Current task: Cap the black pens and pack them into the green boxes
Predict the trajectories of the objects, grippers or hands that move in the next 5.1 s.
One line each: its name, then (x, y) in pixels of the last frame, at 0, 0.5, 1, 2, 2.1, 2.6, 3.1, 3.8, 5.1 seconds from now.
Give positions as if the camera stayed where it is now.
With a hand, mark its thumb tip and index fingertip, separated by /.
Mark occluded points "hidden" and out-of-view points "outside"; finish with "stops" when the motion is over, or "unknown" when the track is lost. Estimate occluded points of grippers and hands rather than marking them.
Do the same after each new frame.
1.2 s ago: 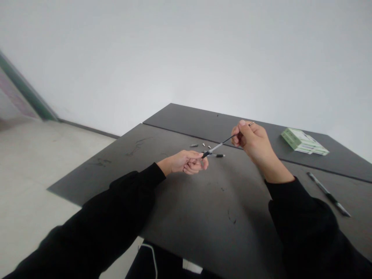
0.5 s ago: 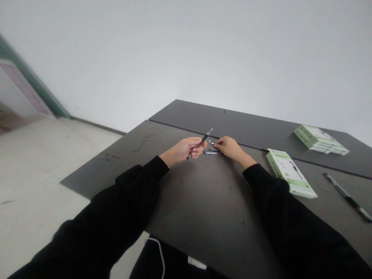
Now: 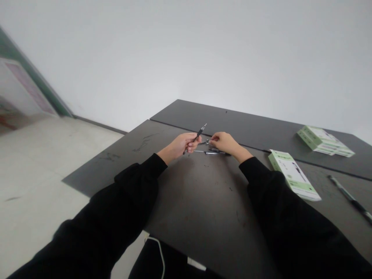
black gel pen: (195, 139) (197, 139) (209, 155) (213, 159) (213, 160) (213, 161) (215, 161) (221, 152) (220, 156)
small silver pen tip: (222, 145) (229, 144) (238, 144) (233, 155) (229, 155) (227, 159) hidden hidden hidden
left hand: (198, 136)/(200, 142) (199, 137)/(201, 143) (214, 155)/(213, 161) (217, 160)/(216, 167) (217, 161)/(216, 167) (218, 158)/(216, 165) (221, 165)/(216, 164) (219, 153)/(215, 158) (220, 157)/(222, 161)
right hand: (211, 142)/(212, 142) (207, 144)/(207, 146) (234, 142)/(235, 145) (231, 154)/(232, 154) (229, 156)/(229, 156) (226, 158)/(226, 159) (224, 158)/(223, 159) (236, 147)/(235, 147) (235, 149)/(232, 151)

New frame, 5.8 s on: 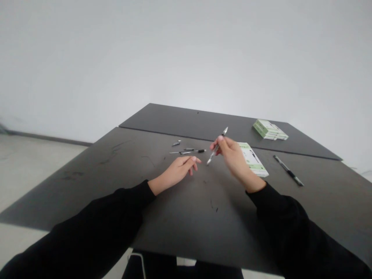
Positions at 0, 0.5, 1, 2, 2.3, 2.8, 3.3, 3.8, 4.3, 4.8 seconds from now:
black gel pen: (217, 146) (232, 151) (242, 154) (225, 168) (225, 170) (226, 172) (277, 149) (286, 167) (283, 169) (283, 169)
black gel pen: (194, 152) (194, 152) (194, 152) (194, 152) (194, 152) (194, 152) (194, 152) (194, 152) (207, 174) (190, 146)
thin pen refill: (180, 152) (180, 152) (180, 152) (180, 152) (180, 152) (180, 152) (180, 152) (180, 152) (183, 154) (178, 139)
clear pen cap: (189, 149) (189, 149) (189, 149) (197, 150) (204, 153) (211, 162) (265, 138) hidden hidden hidden
small silver pen tip: (226, 129) (231, 136) (234, 140) (211, 156) (210, 159) hidden hidden hidden hidden hidden
left hand: (196, 158)/(199, 167) (195, 166)/(195, 175) (175, 145)/(178, 143) (197, 148)/(196, 151) (201, 152)/(200, 153) (210, 161)/(206, 162) (213, 163)/(211, 157) (174, 142)/(175, 146) (181, 155)/(179, 156) (186, 140)/(185, 150)

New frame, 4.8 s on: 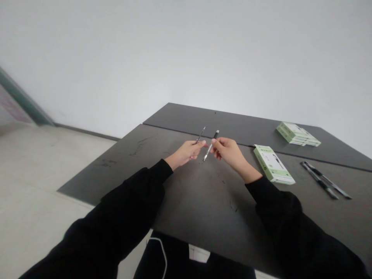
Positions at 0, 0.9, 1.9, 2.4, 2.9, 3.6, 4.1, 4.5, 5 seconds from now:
black gel pen: (211, 146) (192, 140) (188, 136) (203, 144) (205, 145) (212, 152) stops
thin pen refill: (199, 138) (196, 137) (200, 136) (222, 141) (225, 141) (240, 134) stops
left hand: (206, 140)/(204, 149) (193, 141)/(191, 147) (189, 138)/(191, 143) (204, 146)/(208, 144) (205, 149)/(208, 149) (210, 155)/(211, 159) (210, 155)/(211, 159) (210, 156)/(210, 160) (210, 156)/(208, 159)
right hand: (210, 140)/(213, 150) (198, 140)/(196, 140) (202, 136)/(201, 138) (220, 141)/(218, 143) (229, 129)/(229, 138) (252, 118)/(250, 126) (252, 118)/(250, 126) stops

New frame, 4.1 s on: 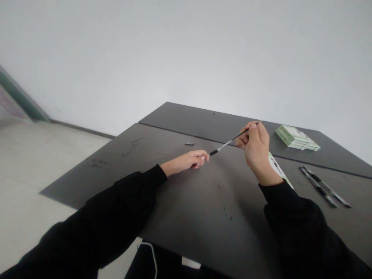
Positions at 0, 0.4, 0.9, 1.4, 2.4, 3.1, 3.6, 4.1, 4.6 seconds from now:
left hand: (206, 158)/(207, 161) (206, 159)/(206, 163) (205, 159)/(204, 162) (204, 161)/(203, 164) (202, 161)/(197, 164) stops

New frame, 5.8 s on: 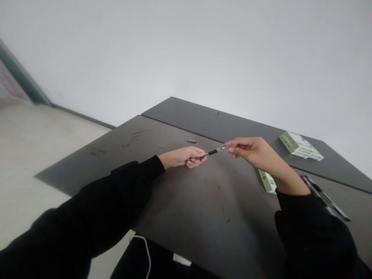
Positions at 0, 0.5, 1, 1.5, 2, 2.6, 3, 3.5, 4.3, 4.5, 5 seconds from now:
black gel pen: (205, 155) (206, 157) (208, 152) (210, 152) (209, 152) (207, 155) (207, 152) (187, 125) (190, 147) stops
clear pen cap: (191, 141) (191, 141) (191, 141) (191, 141) (191, 141) (191, 141) (191, 141) (191, 141) (212, 143) (210, 144) (207, 146)
small silver pen tip: hidden (226, 151) (224, 148) hidden hidden hidden hidden (197, 114) (203, 145) (203, 145) hidden
left hand: (207, 156)/(203, 162) (208, 157)/(203, 163) (210, 149)/(209, 156) (212, 147)/(213, 156) (214, 151)/(209, 156) (209, 139)/(210, 154) (212, 150)/(208, 156) (191, 122)/(190, 129) (195, 146)/(194, 151) stops
right hand: (226, 150)/(223, 147) (223, 152)/(226, 151) (220, 148)/(223, 148) (222, 142)/(224, 145) (220, 146)/(221, 147) (217, 146)/(220, 147) (216, 145)/(220, 148) (208, 141)/(208, 135) (213, 146)/(213, 145) (212, 146)/(211, 144) (208, 148)/(207, 146)

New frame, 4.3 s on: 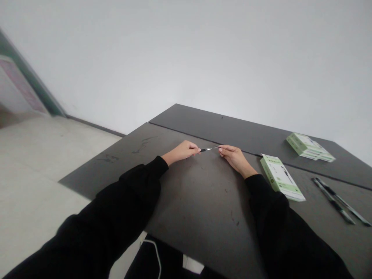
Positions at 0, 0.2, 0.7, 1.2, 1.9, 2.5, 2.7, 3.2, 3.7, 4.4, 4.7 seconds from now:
black gel pen: (334, 201) (334, 201) (334, 201) (334, 201) (334, 201) hidden hidden hidden hidden (364, 200) outside
black gel pen: (196, 152) (197, 152) (199, 152) (205, 149) (264, 172) (325, 196) (322, 190) (312, 191) (338, 196) (369, 197) outside
black gel pen: (343, 201) (343, 201) (343, 201) (343, 201) (343, 201) (343, 201) (343, 201) (343, 201) (352, 202) (370, 202) outside
green and white pen box: (282, 177) (282, 177) (282, 177) (282, 177) (282, 177) (282, 177) (282, 177) (282, 177) (279, 178) (257, 176) (251, 190)
left hand: (201, 150)/(200, 155) (201, 150)/(200, 156) (202, 152)/(200, 157) (207, 149)/(203, 156) (266, 181)/(273, 188) (287, 178)/(287, 181) (304, 184)/(297, 194) (297, 187)/(295, 196) (292, 169)/(266, 156) (264, 185)/(266, 163) (242, 189)/(269, 186)

